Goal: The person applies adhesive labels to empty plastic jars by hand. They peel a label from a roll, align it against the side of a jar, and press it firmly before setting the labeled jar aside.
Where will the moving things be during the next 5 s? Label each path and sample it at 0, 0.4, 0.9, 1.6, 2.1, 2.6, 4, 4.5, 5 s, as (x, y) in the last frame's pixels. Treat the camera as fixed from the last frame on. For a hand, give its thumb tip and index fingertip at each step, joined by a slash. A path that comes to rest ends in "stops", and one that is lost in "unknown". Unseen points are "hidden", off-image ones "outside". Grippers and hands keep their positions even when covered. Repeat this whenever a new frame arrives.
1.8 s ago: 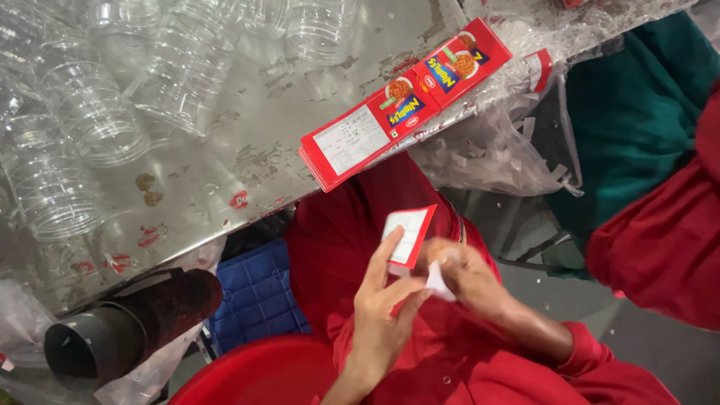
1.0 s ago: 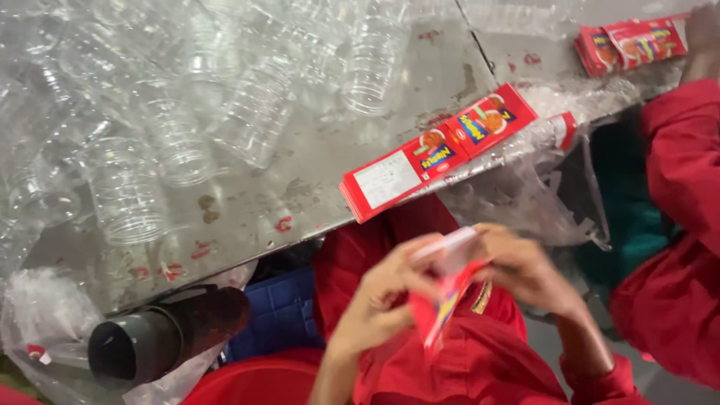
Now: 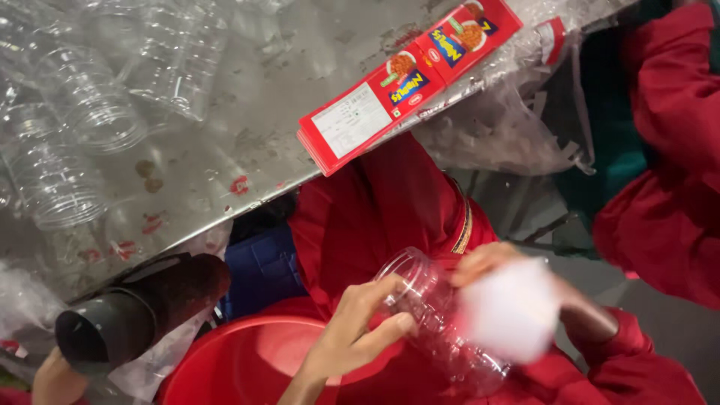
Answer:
red Nibbles label: (509, 306) (471, 334) (443, 297) (404, 239) hidden hidden hidden hidden hidden
clear plastic jar: (441, 321) (452, 331) (478, 328) (399, 246) hidden hidden hidden hidden hidden
red Nibbles label: (411, 83) (411, 83) (411, 83) (411, 83) (411, 83) (416, 106) (405, 289) (348, 317) (388, 241)
white backing paper strip: hidden hidden hidden hidden hidden hidden (432, 305) (432, 236) (488, 244)
left hand: (410, 318)/(414, 306) (423, 353)/(418, 333) (389, 308)/(404, 248) (407, 299)/(359, 245) (315, 321)/(287, 292) (341, 166)/(332, 154) (424, 296)/(425, 290) (327, 345)/(281, 299) (391, 314)/(367, 252)
right hand: (501, 302)/(486, 273) (482, 310)/(484, 280) (449, 286)/(440, 254) (426, 277)/(453, 251) (377, 179)/(366, 155) (393, 134)/(386, 126) (431, 275)/(431, 273) (418, 236)/(414, 224) (435, 249)/(444, 242)

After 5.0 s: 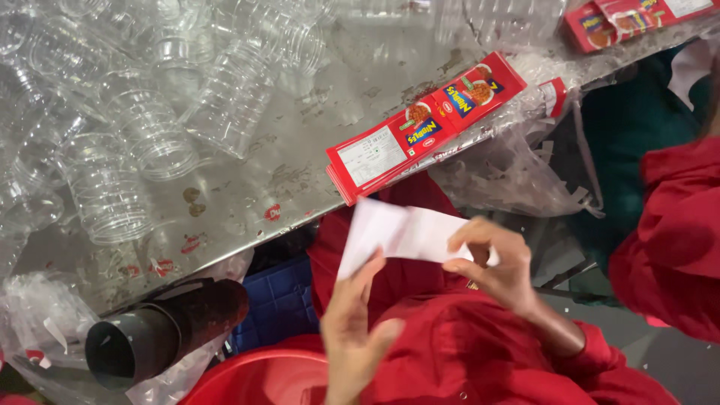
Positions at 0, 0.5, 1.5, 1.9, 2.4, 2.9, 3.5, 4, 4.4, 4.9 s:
red Nibbles label: (403, 234) (324, 259) (408, 248) (414, 270) (440, 256) (565, 218) (562, 206) (486, 332) (492, 330) (432, 256)
clear plastic jar: (234, 99) (234, 99) (234, 99) (234, 99) (234, 99) (234, 99) (220, 168) (464, 321) (469, 338) (456, 231)
white backing paper strip: (492, 256) (471, 213) (485, 250) (548, 121) hidden hidden hidden hidden hidden hidden
left hand: (403, 319)/(379, 262) (290, 362)/(266, 327) (416, 307)/(410, 300) (406, 317)/(406, 303) (436, 294)/(436, 280) (296, 121)/(273, 78) (251, 184)/(222, 185) (432, 341)/(431, 329) (438, 369)/(437, 350) (408, 293)/(392, 246)
right hand: (442, 262)/(450, 255) (435, 222)/(435, 214) (500, 220)/(489, 231) (570, 116)/(544, 120) (510, 183)/(530, 150) (610, 197)/(609, 197) (605, 190)/(604, 189) (476, 343)/(465, 299) (495, 311)/(490, 260) (450, 308)/(455, 272)

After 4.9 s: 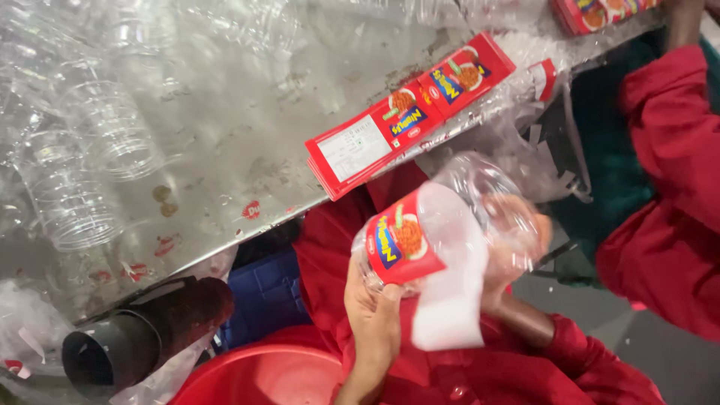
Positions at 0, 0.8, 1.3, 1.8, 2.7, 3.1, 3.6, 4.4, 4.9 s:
red Nibbles label: (425, 253) (450, 256) (600, 7) outside hidden hidden hidden hidden hidden
clear plastic jar: (450, 227) (419, 263) (623, 8) outside hidden hidden hidden hidden hidden
red Nibbles label: (411, 113) (411, 113) (411, 113) (324, 71) (428, 232) (421, 260) (425, 238) (372, 278) (403, 235)
white backing paper strip: hidden hidden hidden hidden hidden hidden (434, 304) (459, 232) (452, 278)
left hand: (400, 289)/(383, 241) (443, 299)/(428, 276) (367, 171)/(365, 162) (228, 157)/(228, 148) (427, 306)/(411, 266) (432, 306)/(427, 307) (428, 306)/(430, 297) (324, 359)/(294, 334) (425, 295)/(423, 285)
right hand: (441, 304)/(447, 268) (447, 305)/(427, 224) (561, 42)/(637, 22) (530, 36)/outside (429, 296)/(436, 270) (432, 308)/(431, 288) (434, 334)/(443, 289) (439, 223)/(438, 214) (435, 286)/(439, 267)

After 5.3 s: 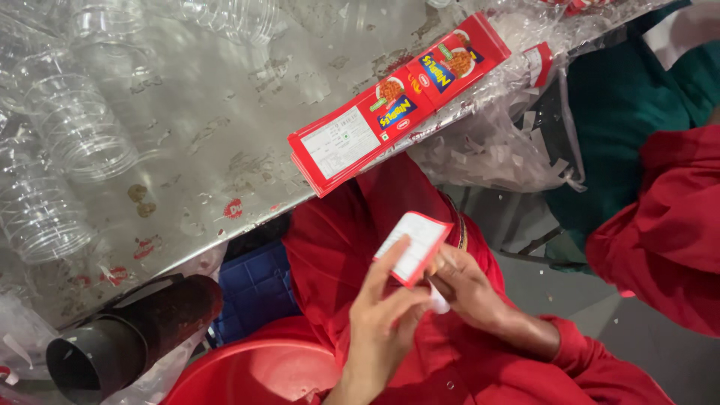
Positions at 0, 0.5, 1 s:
white backing paper strip: (438, 299) (445, 300) (502, 234)
right hand: (448, 270)/(437, 271) (438, 264)/(428, 282) (523, 208)/(507, 224)

